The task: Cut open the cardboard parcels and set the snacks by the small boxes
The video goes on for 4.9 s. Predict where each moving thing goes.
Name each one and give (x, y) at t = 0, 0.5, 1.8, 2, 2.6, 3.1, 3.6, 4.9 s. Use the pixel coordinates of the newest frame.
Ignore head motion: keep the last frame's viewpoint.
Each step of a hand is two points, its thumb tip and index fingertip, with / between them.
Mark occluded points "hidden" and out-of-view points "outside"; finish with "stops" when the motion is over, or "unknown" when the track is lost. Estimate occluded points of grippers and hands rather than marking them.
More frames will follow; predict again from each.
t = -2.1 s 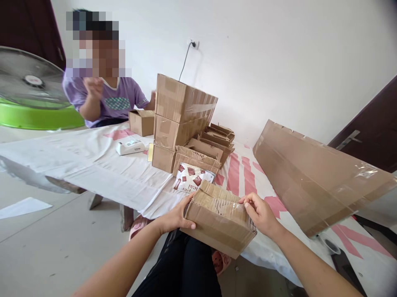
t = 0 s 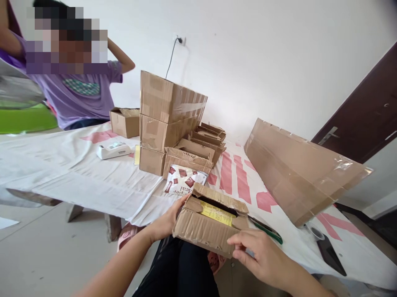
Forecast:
left hand: (190, 225)/(191, 193) (191, 226)/(192, 193) (192, 226)/(192, 194) (192, 226)/(192, 194) (191, 226)/(192, 193) (191, 225)/(192, 194) (191, 228)/(194, 194) (209, 206)/(207, 205)
right hand: (237, 253)/(230, 248) (236, 216)/(232, 209) (235, 207)/(232, 211) (237, 208)/(235, 213) (264, 240)/(262, 242) (240, 235)/(232, 216) (213, 251)/(218, 218) (227, 235)/(233, 212)

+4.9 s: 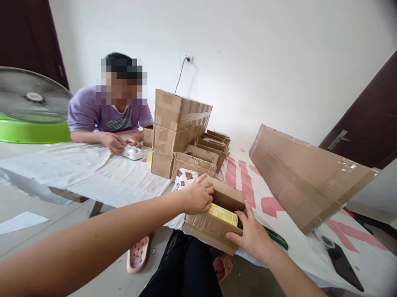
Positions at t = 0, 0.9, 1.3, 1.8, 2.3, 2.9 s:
yellow snack box: (223, 215) (223, 215) (218, 211) (220, 206) (230, 199) (229, 162)
left hand: (211, 205)/(209, 204) (199, 189)/(189, 195) (193, 203)/(190, 201) (202, 200)/(204, 195) (211, 201)/(217, 189) (219, 164)/(215, 153)
right hand: (227, 233)/(235, 212) (227, 231)/(234, 214) (234, 216)/(234, 213) (233, 215)/(232, 206) (242, 196)/(237, 188) (235, 170)/(235, 164)

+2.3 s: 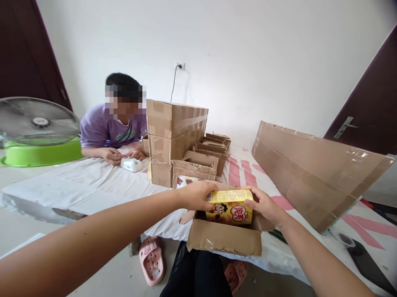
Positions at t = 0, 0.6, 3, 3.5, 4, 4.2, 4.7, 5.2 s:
cardboard parcel with torn flaps: (225, 226) (225, 226) (225, 226) (224, 214) (224, 204) (224, 200) (225, 195) (211, 188)
yellow snack box: (229, 206) (226, 165) hidden hidden hidden (221, 231) (220, 226) (210, 218)
white and brown snack packet: (187, 181) (187, 181) (202, 172) stops
left hand: (212, 208)/(217, 194) (218, 167)/(214, 156) (196, 182)/(204, 176) unknown
right hand: (244, 200)/(239, 191) (235, 172)/(235, 166) unknown

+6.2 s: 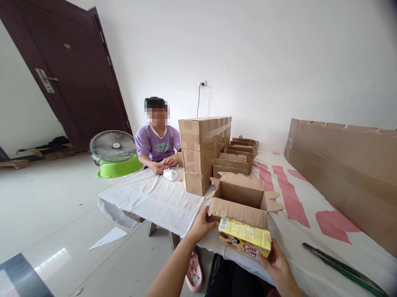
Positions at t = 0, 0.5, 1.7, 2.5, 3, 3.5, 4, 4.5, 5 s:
cardboard parcel with torn flaps: (240, 200) (235, 199) (235, 201) (233, 201) (233, 201) (230, 198) (226, 194) (228, 189) (228, 189)
yellow snack box: (244, 238) (243, 240) (243, 240) (241, 240) (240, 240) (229, 223) (229, 224) (227, 220) (225, 219)
right hand: (259, 253)/(261, 236) (258, 255)/(259, 237) (257, 255)/(259, 237) (257, 255)/(257, 235) (256, 250)/(257, 233) (243, 231)/(245, 217) (244, 233)/(247, 221) (245, 232)/(245, 225) (245, 235)/(245, 220)

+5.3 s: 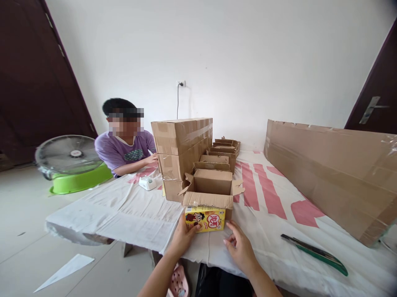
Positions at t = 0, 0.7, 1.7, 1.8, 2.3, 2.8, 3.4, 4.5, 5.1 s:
yellow snack box: (205, 219) (202, 218) (204, 218) (204, 218) (204, 218) (204, 218) (212, 216) stops
left hand: (199, 223)/(193, 212) (194, 220)/(189, 211) (195, 221)/(190, 210) (195, 221)/(190, 210) (195, 222)/(190, 209) (195, 222)/(190, 210) (193, 220)/(190, 224) (176, 215)/(171, 209) (161, 205)/(157, 198)
right hand: (228, 241)/(226, 224) (228, 242)/(223, 234) (227, 242)/(223, 238) stops

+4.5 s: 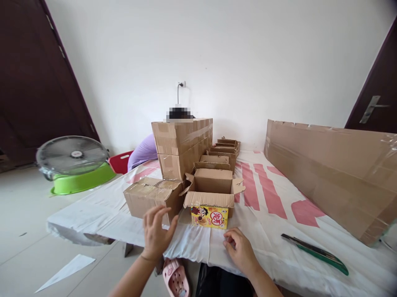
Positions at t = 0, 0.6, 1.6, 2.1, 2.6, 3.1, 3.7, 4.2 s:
taped cardboard parcel: (154, 199) (154, 200) (157, 233) (208, 242) (223, 240) (237, 238) (239, 243) (242, 245)
green utility knife: (315, 253) (315, 253) (315, 253) (315, 253) (315, 253) (315, 253) (299, 219) (235, 214)
left hand: (177, 215)/(172, 209) (161, 205)/(158, 198) (146, 250)/(147, 230) outside/(219, 251) (208, 247)/(203, 223) (213, 258)/(206, 217) (216, 265)/(212, 218) (218, 273)/(212, 218)
right hand: (227, 242)/(224, 239) (228, 243)/(224, 240) (226, 242)/(224, 238) outside/(245, 246) unknown

